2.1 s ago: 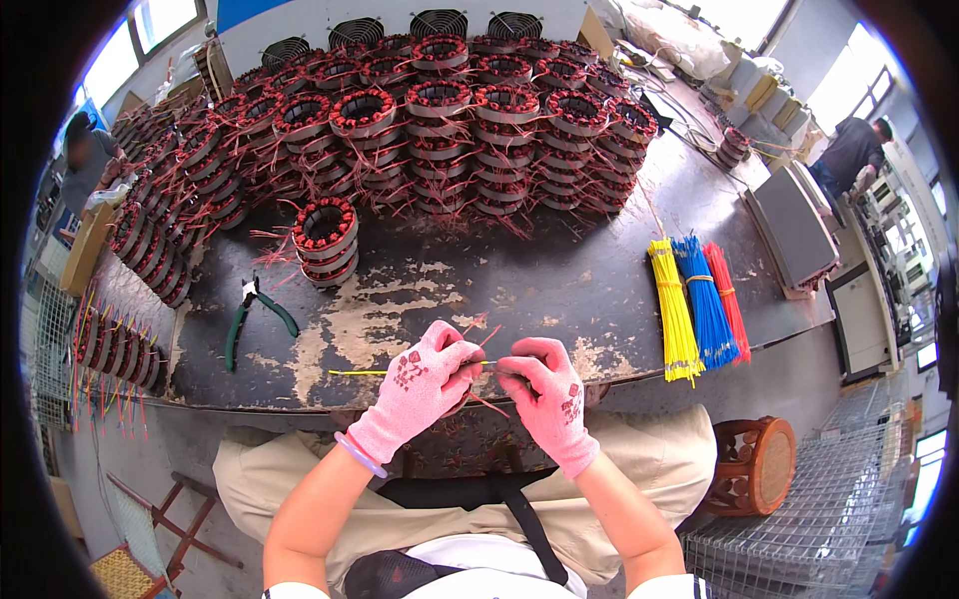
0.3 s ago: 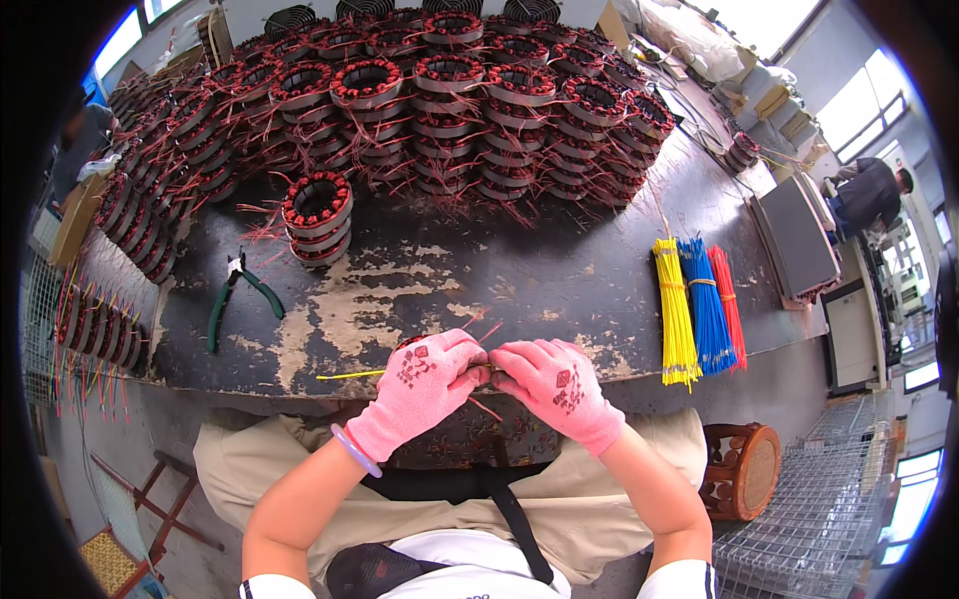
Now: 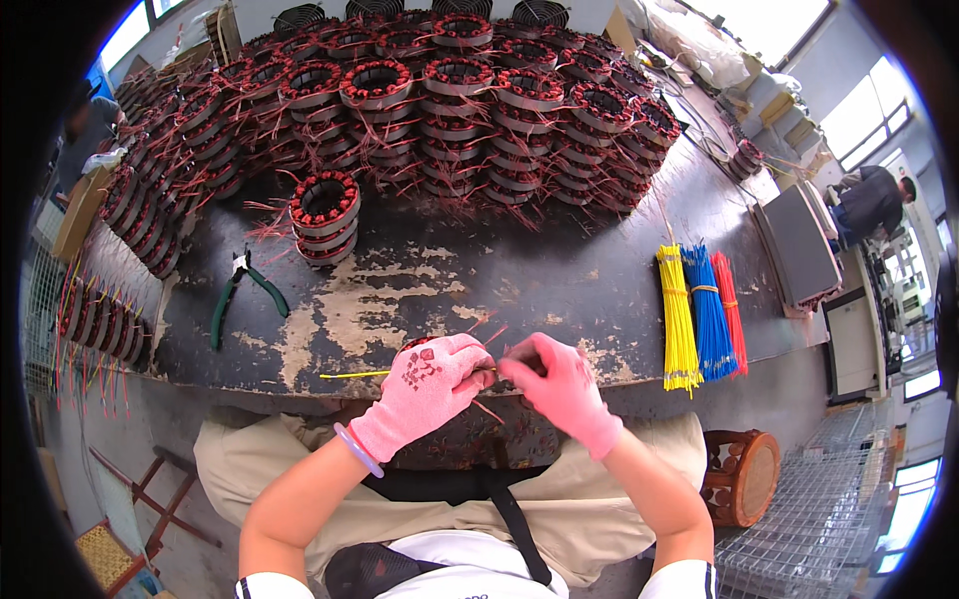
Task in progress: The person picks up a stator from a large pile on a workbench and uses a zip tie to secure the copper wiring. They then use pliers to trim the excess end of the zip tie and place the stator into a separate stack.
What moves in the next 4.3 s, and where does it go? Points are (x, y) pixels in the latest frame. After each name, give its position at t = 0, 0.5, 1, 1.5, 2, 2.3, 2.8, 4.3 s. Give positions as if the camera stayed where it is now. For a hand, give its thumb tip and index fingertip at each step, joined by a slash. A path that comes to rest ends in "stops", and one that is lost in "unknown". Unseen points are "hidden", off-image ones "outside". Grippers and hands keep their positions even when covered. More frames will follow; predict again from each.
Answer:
left hand: (488, 380)/(485, 367) (487, 377)/(486, 368) (489, 378)/(485, 367) (489, 377)/(485, 366) (473, 373)/(474, 365) (472, 374)/(475, 363) (476, 375)/(474, 363) (437, 347)/(441, 327)
right hand: (502, 370)/(512, 367) (510, 374)/(509, 373) (508, 371)/(519, 364) (511, 388)/(511, 363) (543, 396)/(558, 389) (498, 375)/(495, 349) (500, 380)/(499, 361) (679, 360)/(690, 352)

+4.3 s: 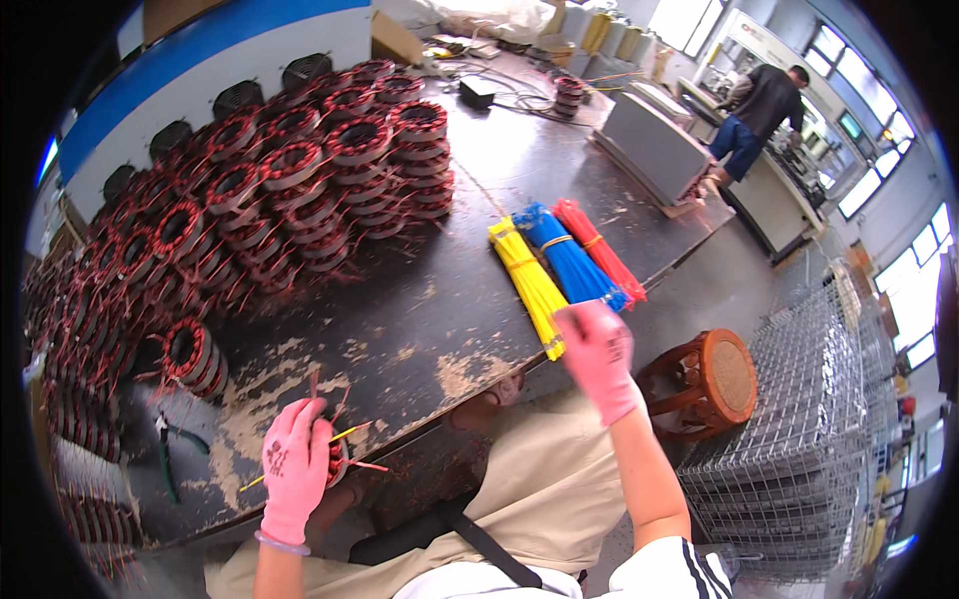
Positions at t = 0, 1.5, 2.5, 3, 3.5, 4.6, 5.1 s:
yellow wire sleeve: (297, 458) (302, 460) (313, 451) (278, 464) (276, 460) (281, 456) (283, 456)
blue wire sleeve: hidden (604, 282) (266, 480) (305, 446) (277, 476) (282, 476) (286, 475)
left hand: (320, 427)/(317, 408) (340, 432)/(315, 395) (302, 445)/(301, 426) (332, 423)/(326, 403) (346, 433)/(343, 423) (350, 436)/(353, 428) (352, 438)/(353, 428)
right hand: (552, 328)/(559, 314) (654, 329)/(655, 317) (391, 406)/(391, 390) (357, 421)/(356, 413) (368, 423)/(359, 412) (370, 425)/(371, 423) (367, 416)/(379, 424)

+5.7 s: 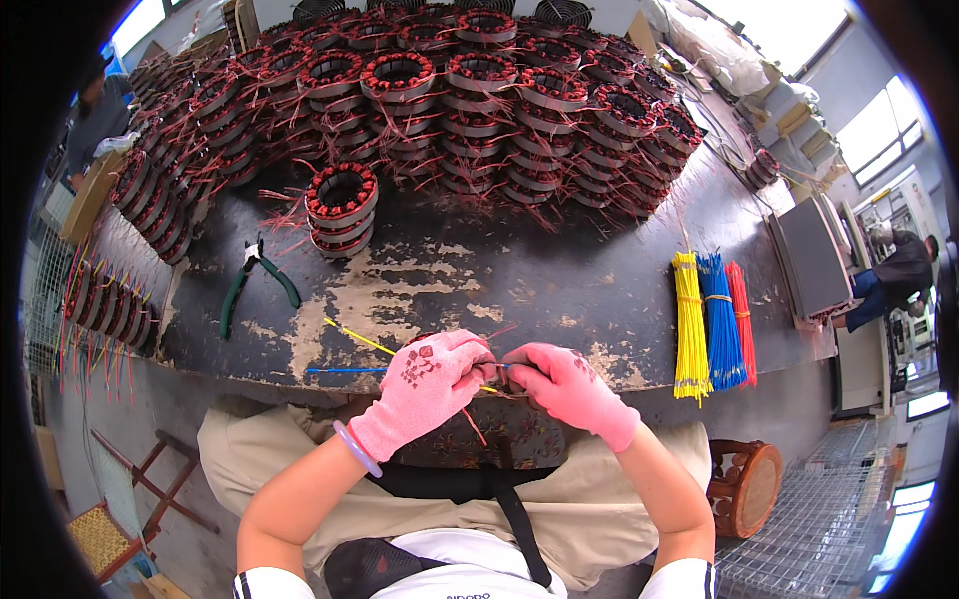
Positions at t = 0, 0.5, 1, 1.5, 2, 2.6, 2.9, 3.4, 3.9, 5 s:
stator with red copper windings: (435, 368) (434, 368) (434, 368) (444, 379) (425, 365) (423, 365) (425, 365) (421, 372) (433, 371) (417, 361)
yellow wire sleeve: (390, 352) (389, 351) (390, 352) (409, 358) (380, 348) (382, 349) (384, 347) (373, 349) (400, 358) (406, 357)
blue wire sleeve: (379, 370) (380, 369) (380, 368) (399, 376) (371, 364) (374, 364) (375, 362) (355, 368) (443, 358) (433, 348)
left hand: (476, 373)/(483, 363) (477, 373)/(484, 364) (479, 376)/(482, 370) (493, 392)/(496, 382) (466, 373)/(469, 368) (472, 372)/(471, 365) (472, 374)/(472, 367) (455, 367)/(465, 352) (434, 354)/(450, 336) (420, 336)/(429, 312)
right hand: (509, 377)/(503, 368) (504, 367)/(515, 361) (512, 382)/(512, 365) (542, 381)/(543, 385) (500, 378)/(499, 353) (511, 381)/(500, 364) (497, 361)/(496, 375) (488, 379)/(475, 358) (494, 372)/(468, 357) (741, 367)/(745, 367)

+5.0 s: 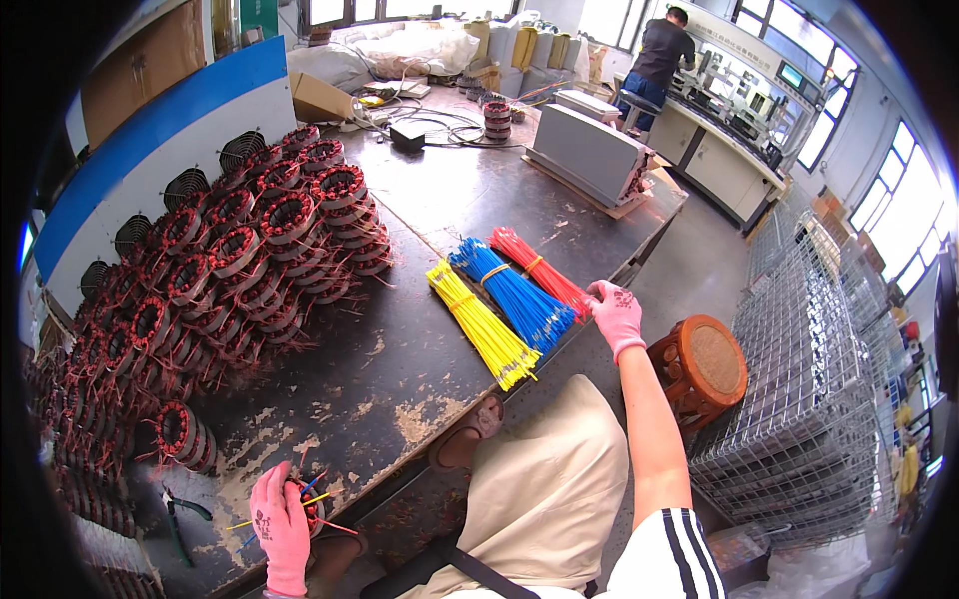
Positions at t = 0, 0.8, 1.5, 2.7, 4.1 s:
yellow wire sleeve: (292, 508) (286, 508) (282, 509) (264, 512) (273, 499)
blue wire sleeve: (304, 490) (308, 488) (307, 488) (264, 523) (270, 509)
red wire sleeve: hidden (545, 262) (571, 282) (291, 506) (276, 526)
left hand: (289, 488)/(283, 467) (294, 485)/(286, 465) (294, 487)/(280, 465) (306, 480)/(296, 464) (335, 486)/(329, 478)
right hand: (584, 298)/(591, 293) (587, 282)/(596, 277) (620, 312)/(626, 312) (325, 471)/(322, 467) (353, 479)/(325, 455)

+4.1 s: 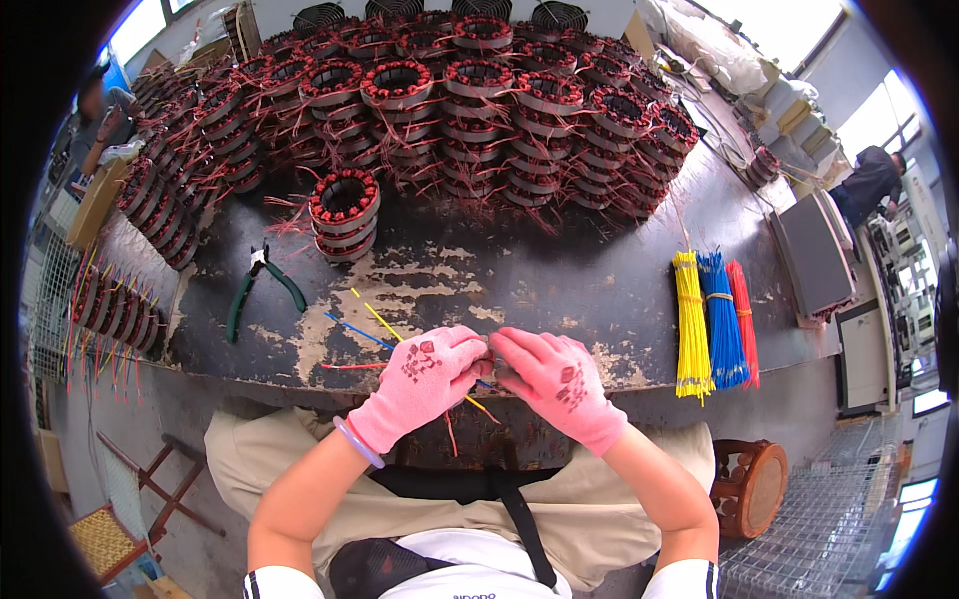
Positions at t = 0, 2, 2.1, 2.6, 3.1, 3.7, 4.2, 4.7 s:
blue wire sleeve: (388, 346) (394, 347) (391, 346) (393, 346) (384, 343) (387, 343) (385, 340) (371, 333)
red wire sleeve: (381, 365) (388, 363) (385, 363) (386, 362) (377, 357) (379, 359) (378, 356) (357, 348)
left hand: (481, 370)/(481, 358) (481, 375)/(484, 363) (480, 373)/(485, 362) (486, 378)/(485, 367) (465, 379)/(474, 368) (470, 378)/(477, 365) (476, 377)/(475, 367) (456, 370)/(468, 347)
right hand: (505, 375)/(499, 336) (504, 366)/(517, 351) (504, 368)/(511, 351) (505, 384)/(507, 365) (526, 393)/(542, 377) (507, 379)/(505, 361) (503, 381)/(503, 359) (507, 377)/(478, 357)

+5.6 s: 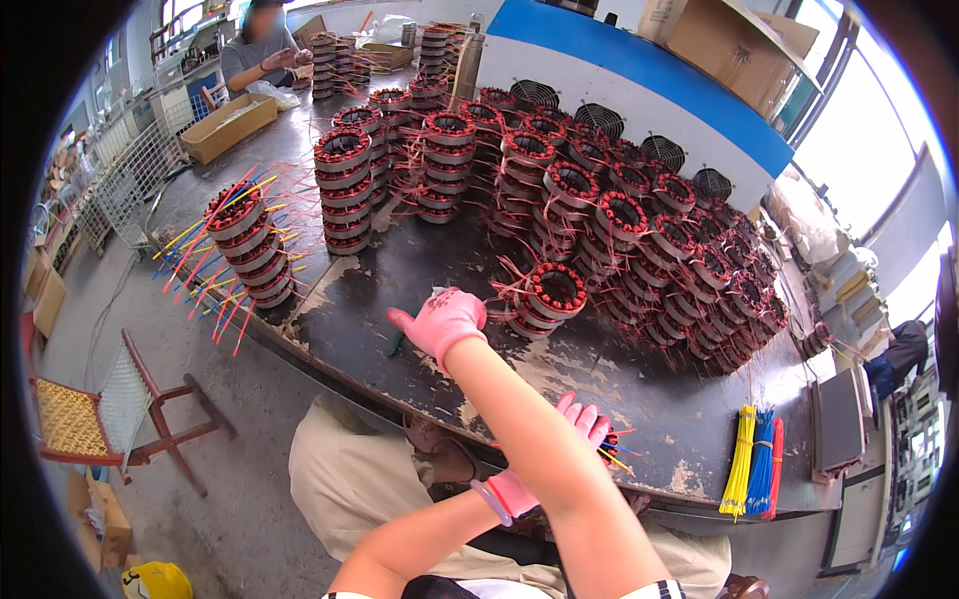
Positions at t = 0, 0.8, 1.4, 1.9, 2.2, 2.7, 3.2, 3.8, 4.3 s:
stator with red copper windings: (599, 443) (596, 436) (560, 415) stops
yellow wire sleeve: (605, 454) (583, 432) (563, 413) (562, 412) (562, 413) (558, 411) stops
blue wire sleeve: (607, 446) (612, 443) (570, 414) (567, 415) (567, 414) (565, 411) stops
red wire sleeve: (617, 433) (616, 432) (577, 410) (575, 412) (574, 411) (574, 404) (575, 403) (574, 403) (565, 398)
green-handled cutting pliers: (412, 322) (417, 360) (654, 469) (633, 466) (637, 463) (646, 464) (633, 460) stops
left hand: (594, 456)/(602, 418) (595, 444)/(603, 418) (549, 454)/(585, 398) (542, 453)/(583, 400) (542, 452)/(584, 399) (547, 453)/(574, 392) (550, 450)/(576, 389) (550, 452)/(576, 390) (558, 452)/(559, 388)
right hand: (393, 326)/(452, 312) (423, 379)/(431, 340) (648, 464)/(620, 467) (626, 463)/(597, 479) (628, 457)/(601, 474) (636, 458)/(610, 473) (625, 458)/(601, 475) (622, 453)/(601, 467) (629, 456)/(599, 474)

